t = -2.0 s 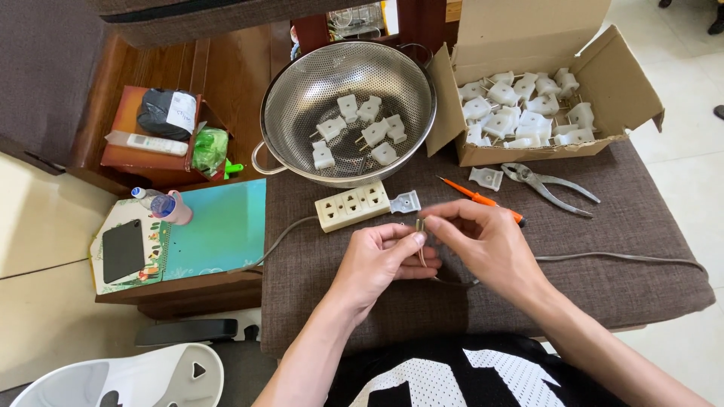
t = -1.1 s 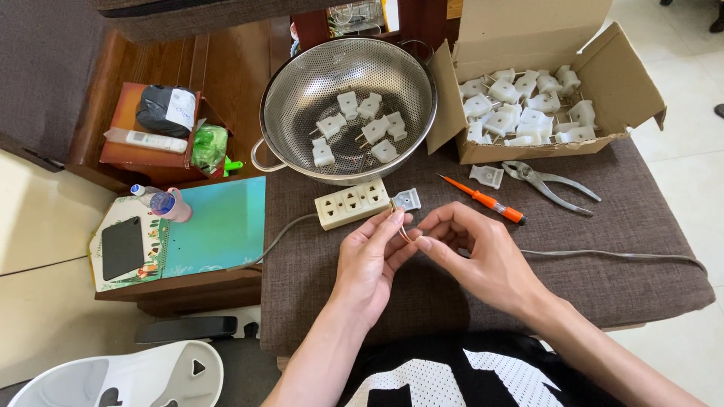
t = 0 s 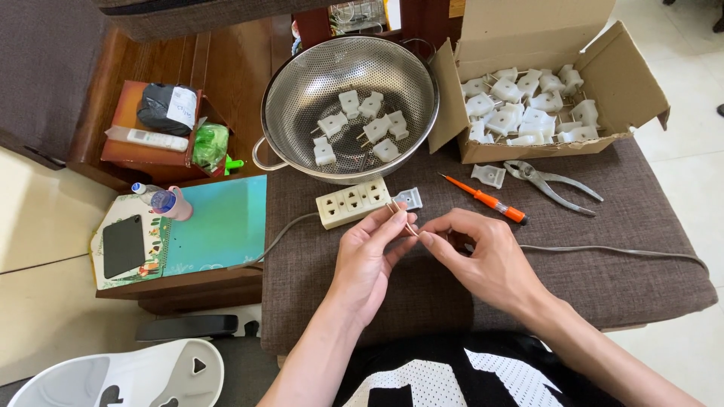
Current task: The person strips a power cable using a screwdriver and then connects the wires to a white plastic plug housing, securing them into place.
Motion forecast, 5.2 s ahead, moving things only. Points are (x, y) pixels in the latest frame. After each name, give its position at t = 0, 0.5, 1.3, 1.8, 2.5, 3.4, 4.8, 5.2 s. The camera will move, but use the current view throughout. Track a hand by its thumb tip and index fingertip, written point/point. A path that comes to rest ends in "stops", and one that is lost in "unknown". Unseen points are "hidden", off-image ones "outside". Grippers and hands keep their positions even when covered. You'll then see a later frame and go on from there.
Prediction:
grey power cable with brass pins: (414, 232) (419, 225) (421, 223) (416, 233) (411, 238) (426, 249) (424, 264) (425, 265)
orange screwdriver: (484, 198) (484, 198) (484, 198) (484, 198) (484, 198) (481, 200) (450, 224) (452, 226)
left hand: (405, 214)/(406, 203) (410, 213)/(404, 194) (415, 209)/(414, 192) (412, 223)/(411, 203) (408, 225)/(406, 205) (383, 220)/(382, 209) (396, 226)/(392, 215) (397, 226)/(392, 216)
right hand: (424, 236)/(418, 234) (429, 231)/(425, 235) (428, 232)/(432, 237) (425, 242)/(427, 247) (422, 247)/(425, 244) (479, 208)/(490, 191) (462, 221)/(463, 213) (464, 225)/(470, 215)

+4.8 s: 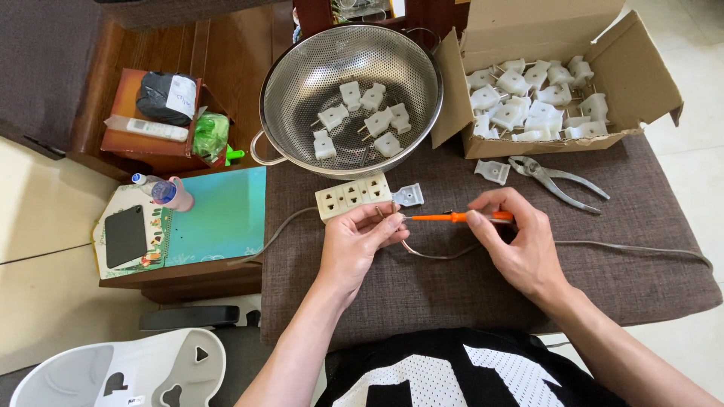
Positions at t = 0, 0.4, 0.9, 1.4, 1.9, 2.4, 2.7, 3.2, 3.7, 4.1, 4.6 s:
right hand: (470, 214)/(471, 205) (472, 218)/(478, 208) (482, 208)/(479, 214) (476, 210)/(475, 226) (470, 218)/(472, 213) (473, 210)/(470, 221) (466, 223)/(470, 214) (473, 212)/(469, 218) (464, 219)/(461, 215) (469, 217)/(465, 217) (470, 221)/(465, 221)

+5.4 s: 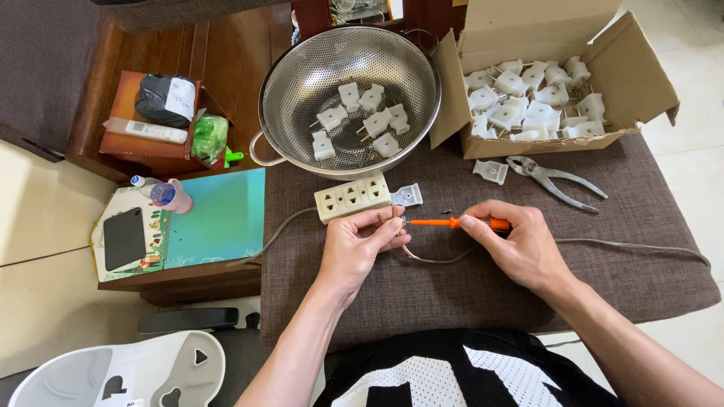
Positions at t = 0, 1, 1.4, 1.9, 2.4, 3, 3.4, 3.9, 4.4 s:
orange screwdriver: (456, 223) (464, 208) (464, 208) (464, 208) (464, 208) (458, 214) (460, 222) stops
right hand: (465, 219)/(460, 221) (478, 205)/(471, 210) (478, 204)/(471, 210) (477, 203)/(471, 210) (478, 203)/(471, 209) (468, 211)/(463, 213) (468, 213)/(464, 217) (466, 215)/(463, 212) (461, 220)/(461, 217)

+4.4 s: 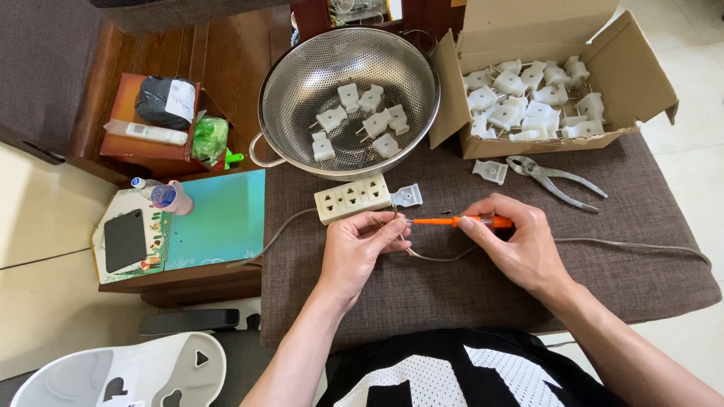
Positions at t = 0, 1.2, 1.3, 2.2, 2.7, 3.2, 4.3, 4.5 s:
grey power cable with brass pins: (430, 259) (433, 253) (433, 253) (448, 231) (436, 215) (437, 213) (432, 229) (429, 245)
orange screwdriver: (458, 222) (469, 199) (472, 193) (470, 185) (453, 176) stops
left hand: (405, 220)/(403, 215) (405, 222)/(397, 205) (405, 223)/(397, 202) (410, 204)/(400, 176) (419, 200)/(407, 164) (427, 193)/(437, 194) (411, 173)/(413, 153) (434, 193)/(440, 177)
right hand: (461, 220)/(461, 218) (482, 195)/(476, 196) (485, 192)/(482, 191) (468, 206)/(465, 188) (427, 220)/(424, 250) (429, 218)/(426, 242) (439, 198)/(429, 196) (453, 182)/(444, 174)

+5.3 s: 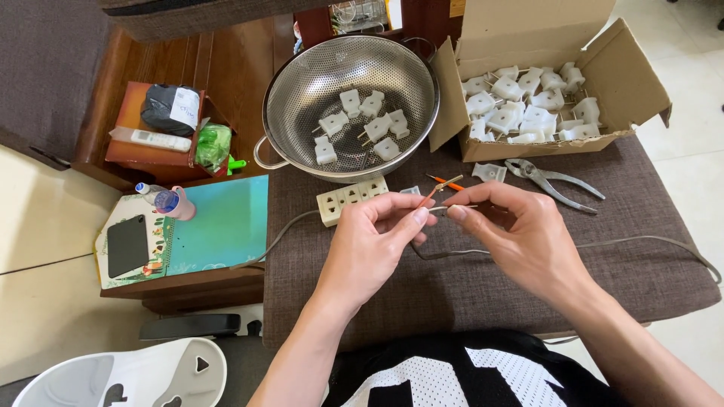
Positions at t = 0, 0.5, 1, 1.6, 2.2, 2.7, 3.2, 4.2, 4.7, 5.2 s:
grey power cable with brass pins: (428, 256) (437, 248) (442, 217) (446, 217) (548, 209) (540, 220) (537, 223) (535, 217) (492, 175) (483, 195)
white plug housing half: (411, 192) (411, 192) hidden hidden (416, 197) (424, 198) (393, 220) (455, 212) (440, 185) (408, 226)
left hand: (427, 212)/(435, 206) (435, 220)/(437, 214) (427, 212)/(424, 199) (420, 200)/(421, 186) (411, 210)/(415, 197) (421, 206)/(425, 196) (399, 225)/(402, 227) (460, 223)/(462, 211) (444, 191)/(449, 182) (431, 211)/(425, 198)
right hand: (452, 211)/(448, 213) (457, 205)/(450, 202) (451, 221)/(440, 210) (432, 225)/(431, 225) (544, 157)/(519, 167) (529, 172)/(504, 179) (525, 172)/(500, 180) (523, 171)/(499, 176) (491, 178)/(462, 180) (485, 206)/(459, 203)

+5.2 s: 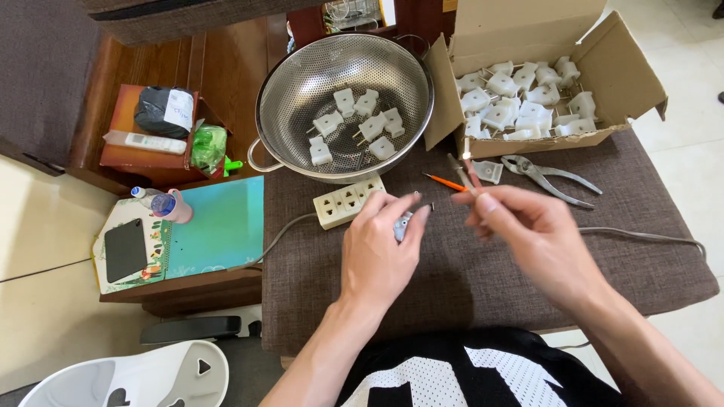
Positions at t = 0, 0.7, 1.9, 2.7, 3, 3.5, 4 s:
grey power cable with brass pins: (477, 192) (463, 253) (473, 261) (471, 265) (471, 267) (469, 271) (462, 263)
white plug housing half: (488, 171) (482, 173) (493, 185) (509, 185) (491, 190) (509, 194) (517, 223)
left hand: (425, 210)/(419, 197) (431, 219)/(442, 228) (433, 229)/(438, 218) (439, 235)/(438, 226) (440, 237)/(437, 230) (441, 241)/(440, 232) (430, 229)/(428, 223)
right hand: (479, 204)/(453, 201) (491, 198)/(496, 170) (491, 205)/(516, 186) (518, 186)/(523, 179) (514, 189)/(514, 181) (501, 199)/(511, 195) (506, 229)/(490, 244)

